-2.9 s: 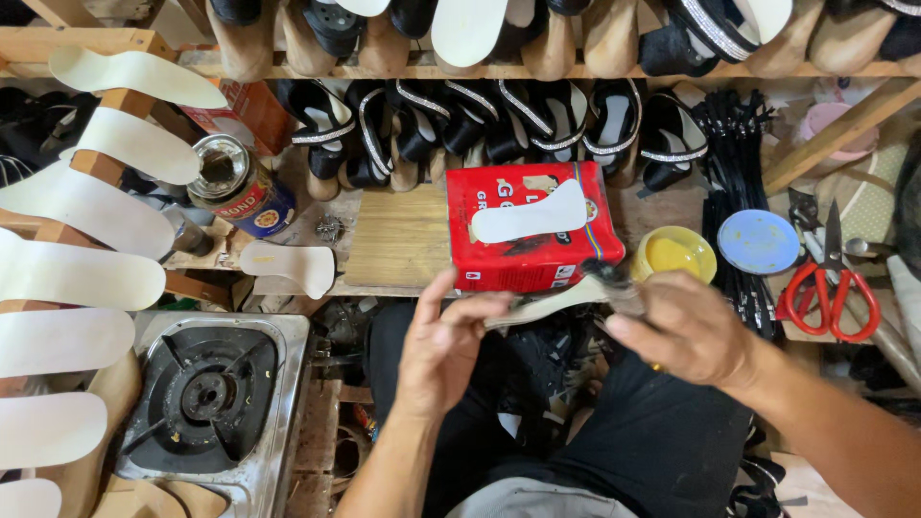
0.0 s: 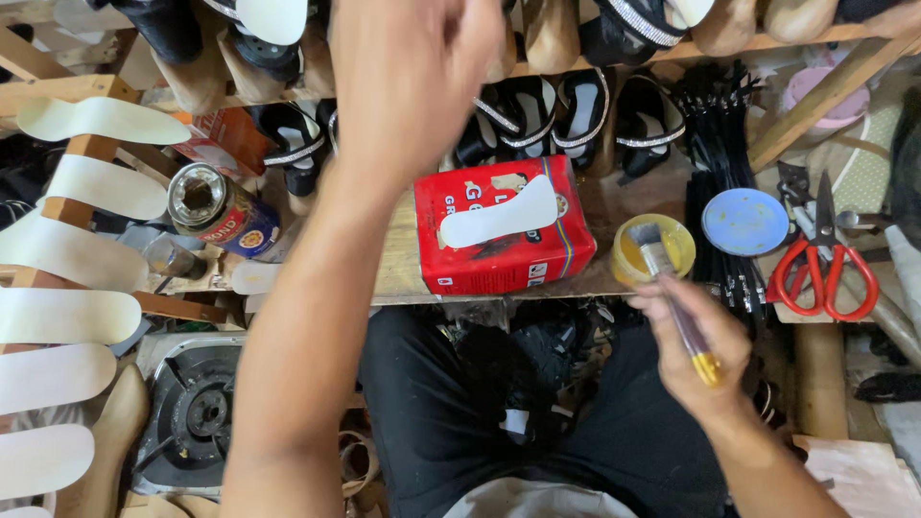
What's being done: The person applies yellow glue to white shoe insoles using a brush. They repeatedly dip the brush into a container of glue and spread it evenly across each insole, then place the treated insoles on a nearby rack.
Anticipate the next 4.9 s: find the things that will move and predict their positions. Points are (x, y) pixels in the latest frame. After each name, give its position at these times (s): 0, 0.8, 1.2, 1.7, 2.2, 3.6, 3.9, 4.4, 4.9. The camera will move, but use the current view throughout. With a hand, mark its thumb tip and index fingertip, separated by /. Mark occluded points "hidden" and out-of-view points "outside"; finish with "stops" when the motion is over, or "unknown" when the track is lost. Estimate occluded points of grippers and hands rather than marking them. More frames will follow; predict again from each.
glue brush with yellow-tipped handle: (676, 305) (716, 227) (718, 239) (594, 144) (600, 166) (716, 250) (697, 220) (575, 180) (495, 206)
left hand: (485, 38)/(465, 59) (443, 244)/(429, 210) (441, 246)/(440, 223) (443, 245)/(446, 231) (442, 245)/(446, 228) (436, 248)/(433, 222) (436, 247)/(433, 221) (439, 245)/(431, 216) (440, 246)/(420, 211)
right hand: (654, 305)/(661, 276) (692, 231)/(701, 231) (714, 226)/(704, 226) (562, 144)/(574, 143) (578, 179)/(590, 180) (699, 258)/(711, 251) (688, 217)/(682, 220) (551, 185)/(558, 186) (475, 219)/(479, 218)

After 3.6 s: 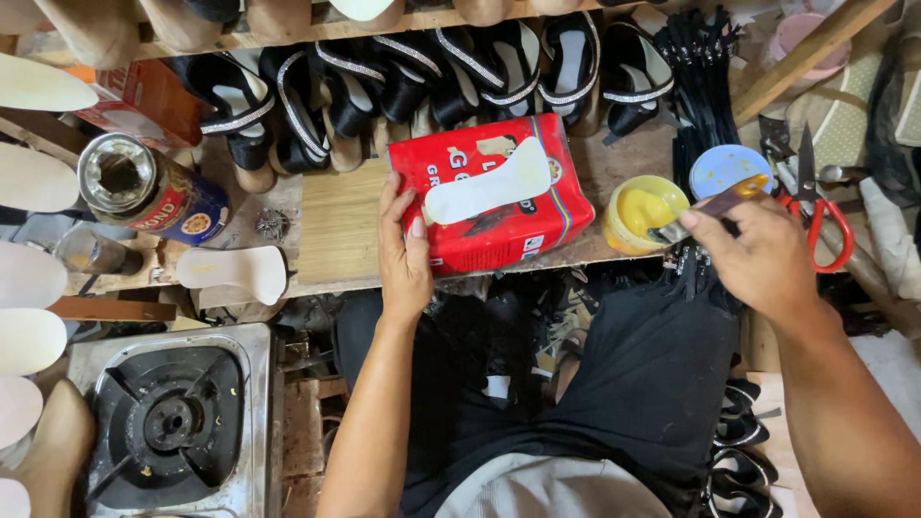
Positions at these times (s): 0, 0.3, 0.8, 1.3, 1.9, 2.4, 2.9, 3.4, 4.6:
glue brush with yellow-tipped handle: (708, 210) (690, 179) (565, 140) (481, 171) (525, 168) (530, 170) (708, 182) (727, 208) (569, 116)
left hand: (416, 221)/(410, 192) (416, 220)/(410, 190) (419, 218)/(408, 185) (421, 219)/(396, 179) stops
right hand: (691, 219)/(701, 211) (683, 177)/(674, 180) (539, 146)/(545, 146) (460, 187)/(463, 186) (519, 187)/(530, 177) (521, 180)/(525, 176) (678, 189)/(694, 187) (703, 224)/(710, 213) (547, 125)/(560, 121)

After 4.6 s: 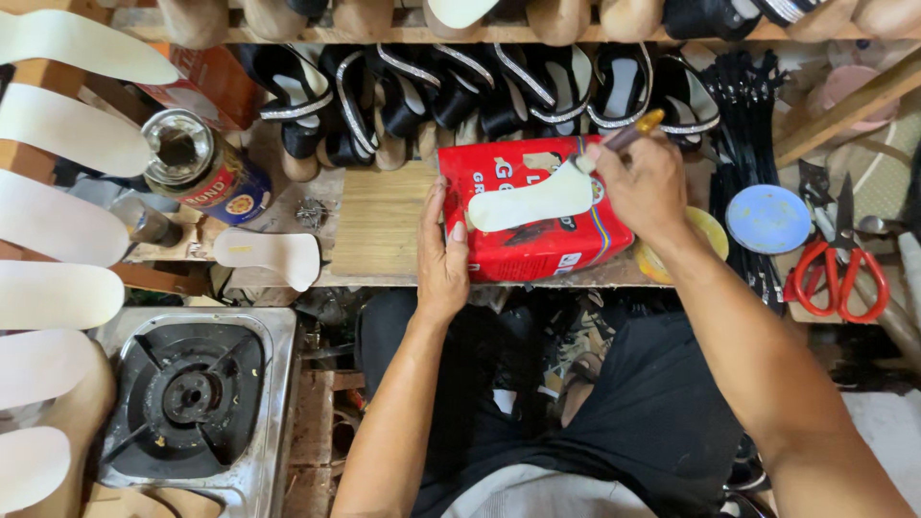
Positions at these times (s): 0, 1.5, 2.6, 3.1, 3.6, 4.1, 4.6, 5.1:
glue brush with yellow-tipped handle: (617, 142) (565, 177) (576, 189) (716, 221) (766, 230) (595, 182) (613, 177) (627, 142)
right hand: (595, 149)/(607, 146) (555, 192)/(559, 183) (570, 207)/(579, 196) (694, 225)/(704, 222) (743, 233)/(742, 219) (576, 196)/(577, 189) (601, 192)/(615, 185) (603, 159)/(610, 158)

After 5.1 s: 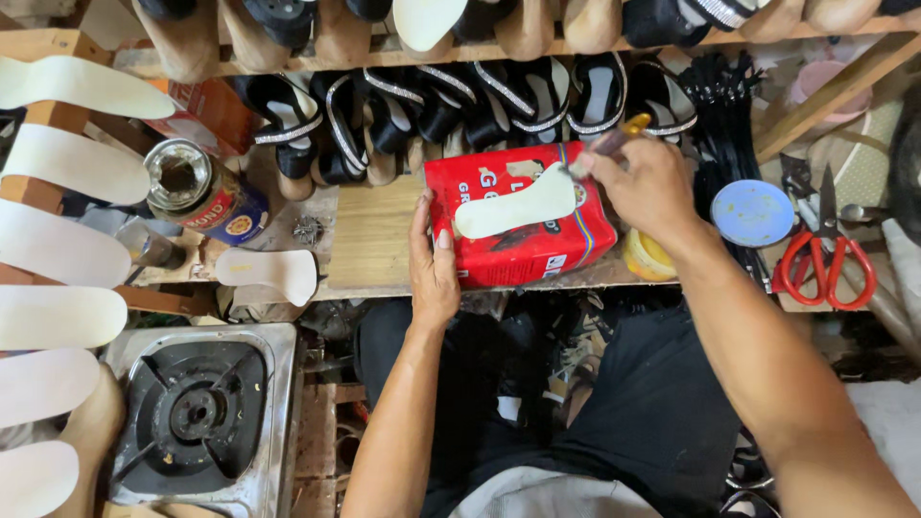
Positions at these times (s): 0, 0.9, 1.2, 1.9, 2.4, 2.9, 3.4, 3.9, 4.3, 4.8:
glue brush with yellow-tipped handle: (604, 147) (532, 190) (587, 185) (694, 326) (641, 361) (623, 369) (616, 369) (619, 369) (621, 358) (612, 358)
left hand: (443, 231)/(425, 195) (446, 234)/(424, 194) (452, 230)/(425, 190) (460, 234)/(474, 201) (464, 229)/(484, 200) (486, 213)/(511, 196) (478, 211)/(513, 187) (464, 234)/(504, 197) (484, 232)/(509, 209) (494, 216)/(524, 203)
right hand: (582, 164)/(590, 163) (527, 210)/(536, 202) (580, 198)/(596, 190) (670, 327)/(674, 317) (625, 365)/(627, 356) (606, 376)/(610, 365) (599, 376)/(603, 366) (601, 369)/(606, 366) (605, 362)/(599, 350) (597, 365)/(593, 353)

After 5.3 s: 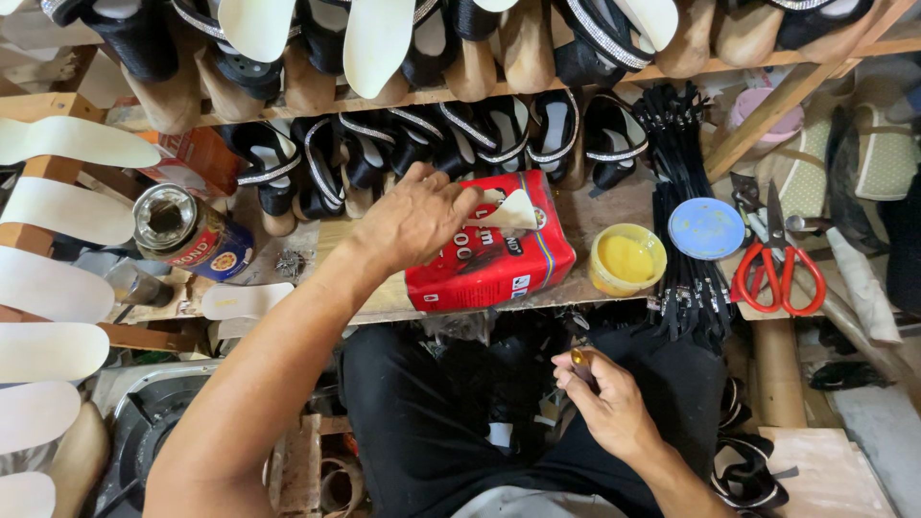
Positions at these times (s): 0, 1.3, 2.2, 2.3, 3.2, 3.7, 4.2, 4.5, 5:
glue brush with yellow-tipped handle: (580, 370) (583, 177) (505, 230) (507, 226) (660, 120) (608, 317) (636, 305) (613, 331) (651, 348)
white shoe insole: (501, 216) (504, 206) (488, 233) (489, 232) (575, 166) (527, 251) (537, 271) (546, 279) (526, 299)
left hand: (450, 219)/(470, 199) (527, 158)/(515, 118) (466, 271)/(464, 257) (465, 270)/(463, 258) (512, 267)/(518, 257) (492, 236)/(532, 231) (518, 262)/(536, 249) (524, 264)/(542, 254) (524, 291)/(524, 257)
right hand: (564, 377)/(559, 363) (539, 186)/(540, 146) (513, 233)/(506, 217) (514, 224)/(507, 212) (607, 139)/(610, 131) (579, 302)/(560, 290) (604, 295)/(595, 282) (578, 332)/(577, 324) (611, 342)/(608, 325)

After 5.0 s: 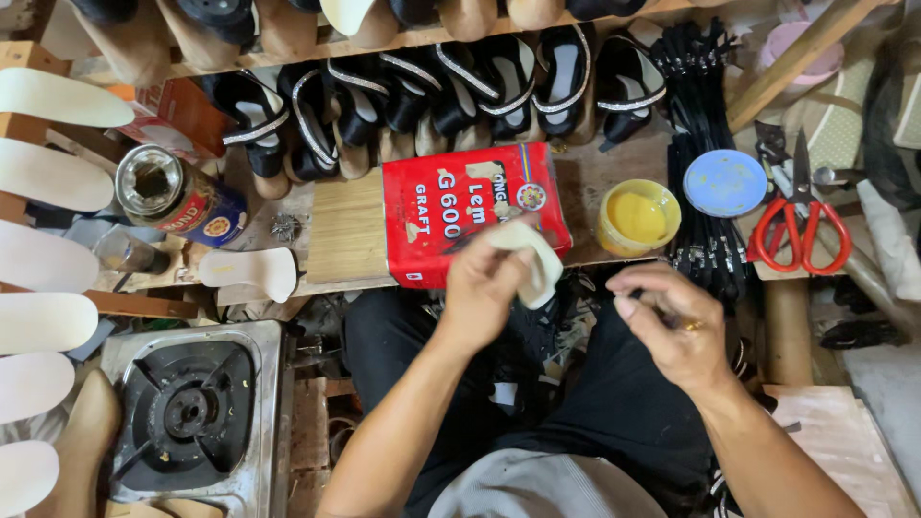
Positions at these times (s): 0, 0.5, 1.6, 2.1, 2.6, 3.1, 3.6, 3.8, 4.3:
glue brush with yellow-tipped handle: (662, 311) (670, 329) (715, 314) hidden hidden hidden (703, 301) (656, 324) (653, 349)
white shoe insole: (531, 260) (554, 309) (593, 276) hidden hidden hidden hidden hidden hidden
left hand: (529, 252)/(529, 215) (551, 306)/(541, 256) (514, 258)/(517, 218) (533, 284)/(546, 256) (503, 303)/(518, 286) (491, 310)/(510, 305) (426, 309)/(455, 307) (392, 293)/(393, 282) (403, 246)/(396, 243)
right hand: (620, 305)/(617, 287) (614, 321)/(613, 304) (655, 310)/(653, 270) outside unknown

